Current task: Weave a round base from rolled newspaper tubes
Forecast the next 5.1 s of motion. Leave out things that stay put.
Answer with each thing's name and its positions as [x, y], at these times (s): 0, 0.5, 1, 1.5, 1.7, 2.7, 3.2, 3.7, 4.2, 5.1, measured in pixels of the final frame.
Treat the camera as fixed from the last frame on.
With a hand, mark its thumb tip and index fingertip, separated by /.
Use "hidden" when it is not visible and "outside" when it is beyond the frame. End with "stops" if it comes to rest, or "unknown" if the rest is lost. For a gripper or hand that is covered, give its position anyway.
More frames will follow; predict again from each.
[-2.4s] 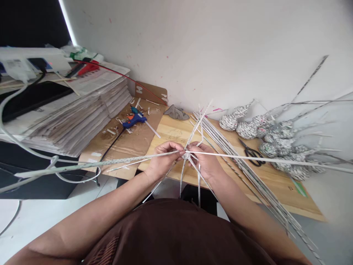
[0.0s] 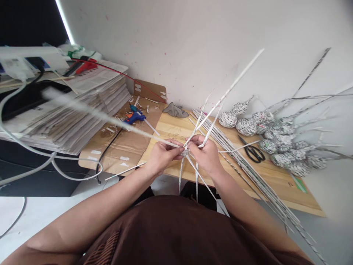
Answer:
right hand: [189, 143]/[186, 142] [192, 137]/[191, 138] [192, 153]/[191, 146] [194, 153]/[190, 148] [192, 152]/[188, 150] [188, 152]/[185, 152] [189, 150]/[187, 151] [190, 150]/[186, 152] [187, 151]/[187, 153] [189, 145]/[187, 147]

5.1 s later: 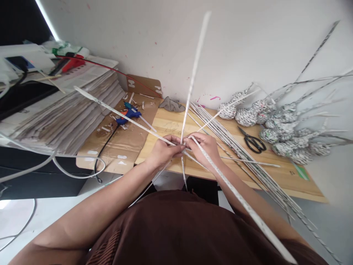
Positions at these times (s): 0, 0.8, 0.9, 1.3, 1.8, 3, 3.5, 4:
woven newspaper tube base with long spokes: [183, 148] [178, 140] [177, 135] [180, 135] [180, 135] [181, 122] [187, 123] [186, 134]
left hand: [188, 147]/[182, 143] [181, 136]/[176, 129] [179, 131]/[174, 123] [183, 131]/[179, 131] [181, 130]/[177, 133] [172, 91]/[171, 92] [169, 91]/[162, 92] [175, 134]/[177, 128]
right hand: [186, 139]/[184, 142] [185, 154]/[186, 159] [183, 157]/[185, 156] [180, 136]/[179, 132] [180, 132]/[179, 134] [178, 116]/[180, 120] [184, 120]/[188, 121] [182, 131]/[187, 135]

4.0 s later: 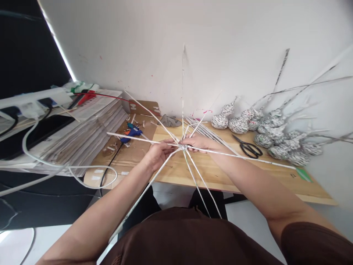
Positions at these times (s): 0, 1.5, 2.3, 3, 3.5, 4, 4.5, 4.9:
woven newspaper tube base with long spokes: [183, 146] [178, 150] [177, 151] [178, 154] [179, 153] [180, 153] [181, 156] [183, 156]
left hand: [173, 147]/[174, 142] [175, 147]/[173, 144] [174, 149]/[174, 147] [176, 150]/[177, 150] [178, 151]/[177, 149] [175, 154]/[176, 146] [180, 153]/[177, 153] [182, 154]/[179, 153]

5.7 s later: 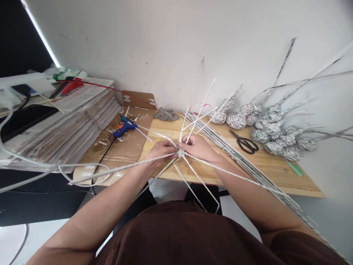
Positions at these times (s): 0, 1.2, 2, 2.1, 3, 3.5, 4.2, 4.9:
woven newspaper tube base with long spokes: [181, 152] [177, 154] [175, 149] [177, 145] [181, 128] [182, 132] stops
left hand: [182, 150]/[177, 148] [178, 153]/[175, 150] [176, 146]/[170, 148] unknown
right hand: [179, 144]/[181, 147] [172, 145]/[176, 147] [182, 150]/[179, 151] [181, 149]/[177, 147] [180, 120]/[182, 127] [180, 126]/[183, 130] [180, 125]/[183, 131] [181, 124]/[185, 131]

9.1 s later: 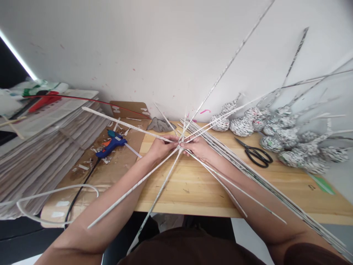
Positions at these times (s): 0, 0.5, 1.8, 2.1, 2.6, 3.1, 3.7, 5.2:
right hand: [179, 145]/[182, 144] [179, 144]/[183, 142] [179, 141]/[180, 145] [179, 142]/[182, 145] [181, 142]/[182, 144] [181, 142]/[183, 141] [182, 139]/[184, 139] [181, 140]/[181, 134]

